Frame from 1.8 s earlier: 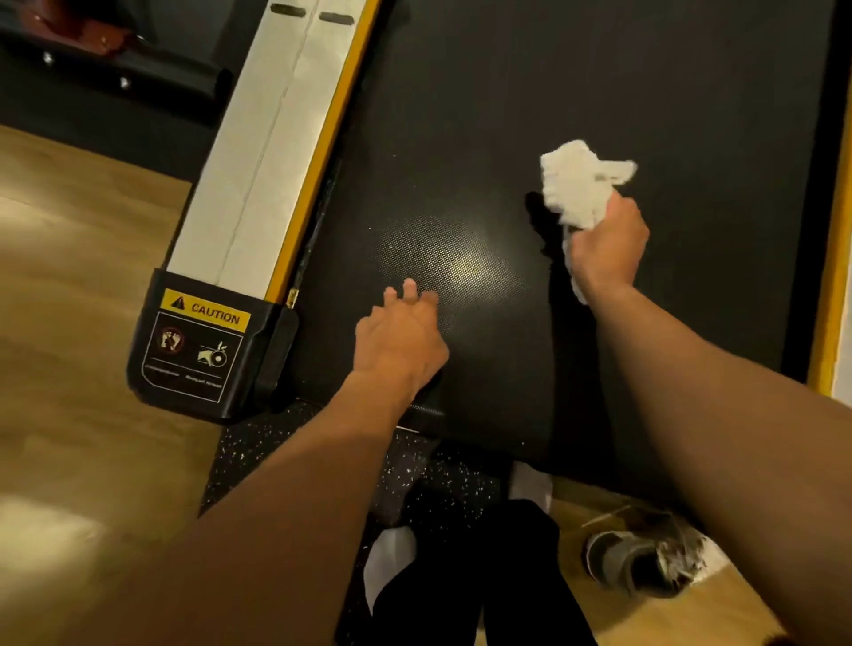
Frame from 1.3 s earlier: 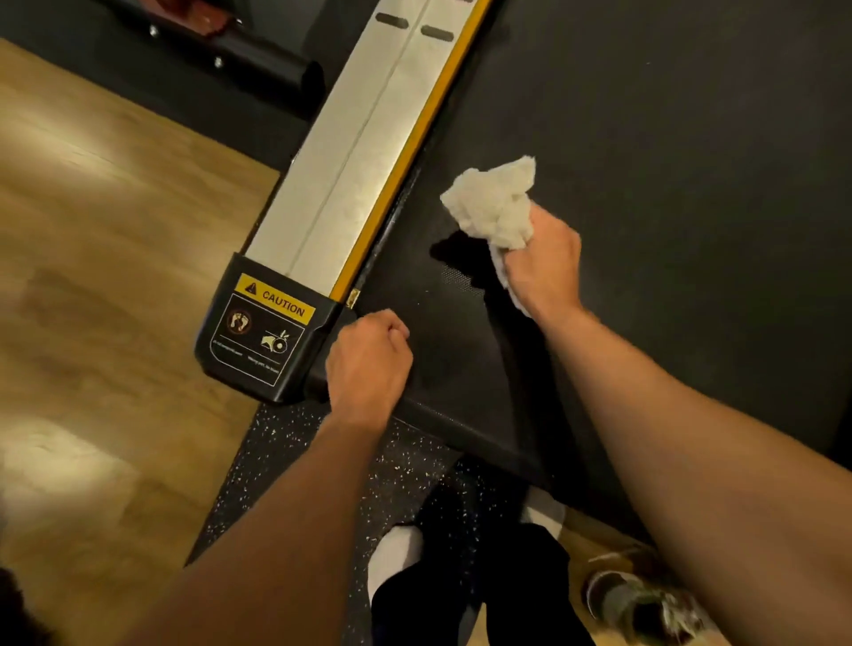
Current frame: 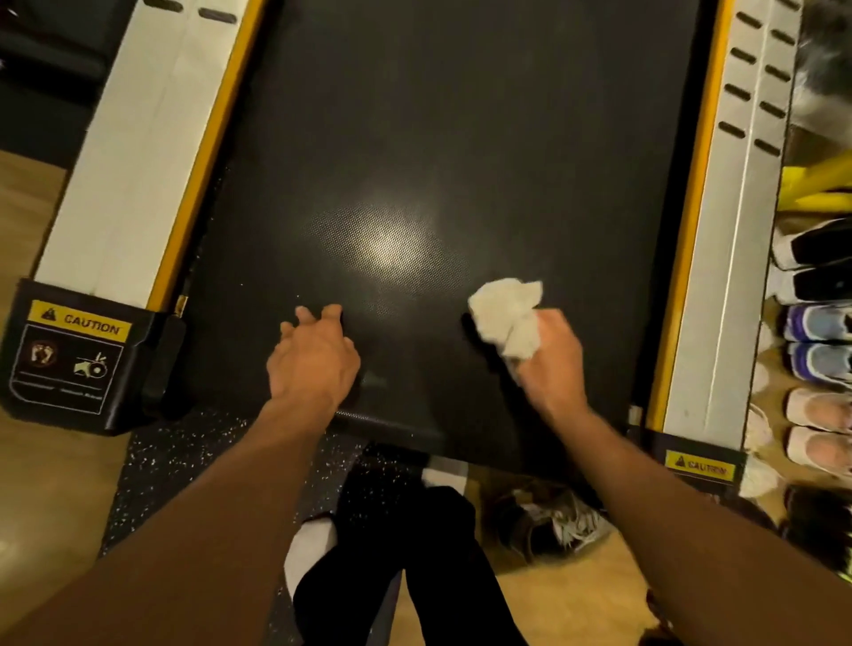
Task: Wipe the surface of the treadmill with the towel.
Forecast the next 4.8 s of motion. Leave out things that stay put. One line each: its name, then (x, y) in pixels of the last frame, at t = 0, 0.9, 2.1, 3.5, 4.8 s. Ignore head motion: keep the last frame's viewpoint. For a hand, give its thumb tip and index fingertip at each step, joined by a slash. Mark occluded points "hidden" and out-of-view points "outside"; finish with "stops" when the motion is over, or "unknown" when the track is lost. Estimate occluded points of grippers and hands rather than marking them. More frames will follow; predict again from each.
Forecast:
white towel: (509, 317) (354, 244) (269, 328) (574, 378) (494, 498)
left hand: (341, 339)/(332, 309) (241, 336)/(252, 311) (207, 293)/(218, 287) (444, 440)/(445, 381) (455, 465)/(448, 415)
right hand: (516, 343)/(513, 341) (364, 267)/(361, 268) (301, 354)/(282, 339) (587, 397)/(590, 378) (511, 513)/(511, 486)

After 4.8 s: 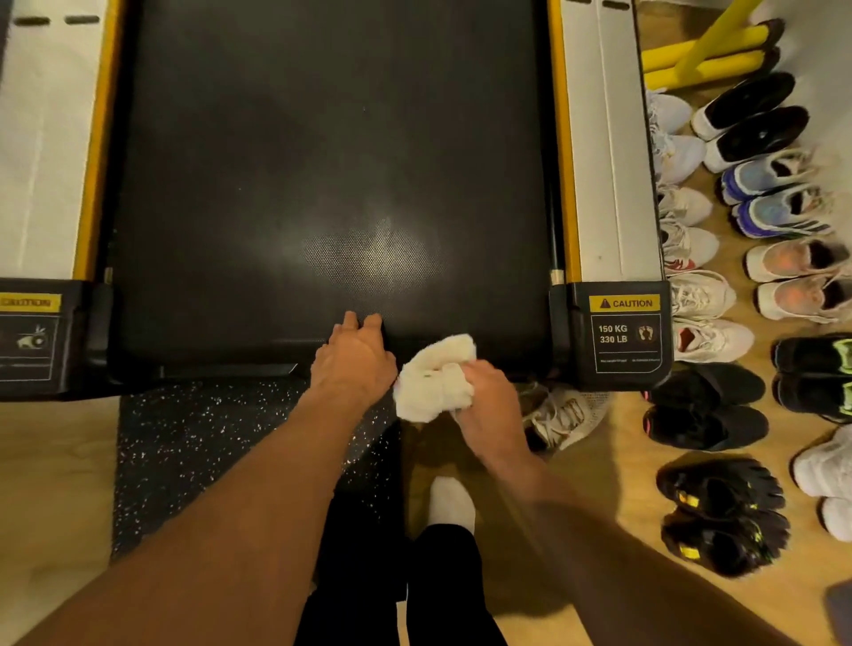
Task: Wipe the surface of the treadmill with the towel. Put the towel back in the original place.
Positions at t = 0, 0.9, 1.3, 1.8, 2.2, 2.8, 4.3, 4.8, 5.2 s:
white towel: (435, 380) (255, 225) (211, 224) (163, 478) (379, 99) (206, 352) hidden hidden hidden
left hand: (385, 351)/(373, 313) (165, 293)/(180, 285) (48, 280)/(73, 272) (75, 253)/(105, 258) (176, 236)/(192, 239) (138, 243)/(159, 249) unknown
right hand: (453, 388)/(450, 365) (269, 266)/(266, 232) (235, 241)/(225, 214) (172, 456)/(153, 431) (384, 102)/(383, 98) (244, 359)/(203, 329) unknown

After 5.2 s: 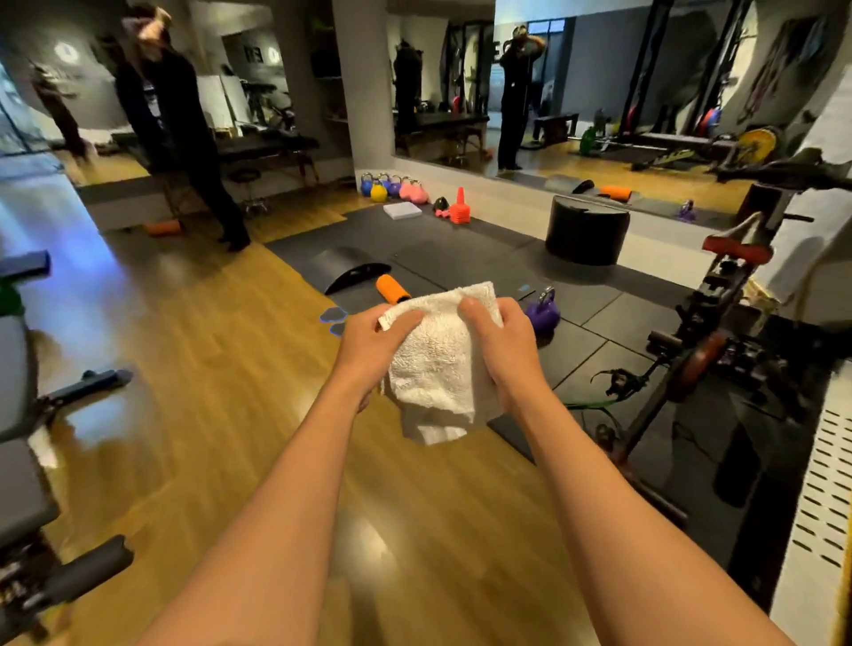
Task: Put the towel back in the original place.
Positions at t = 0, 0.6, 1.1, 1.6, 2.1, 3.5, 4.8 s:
white towel: (439, 360) (455, 210) (492, 170) (521, 145) (539, 129) (570, 164) (583, 201)
left hand: (421, 309)/(421, 319) (454, 166)/(448, 184) (490, 140)/(486, 151) (519, 120)/(516, 133) (537, 108)/(535, 120) (567, 160)/(565, 162) (578, 198)/(577, 198)
right hand: (463, 297)/(471, 312) (489, 167)/(488, 192) (516, 143)/(513, 154) (539, 122)/(535, 130) (555, 111)/(552, 118) (581, 158)/(581, 161) (592, 199)/(594, 202)

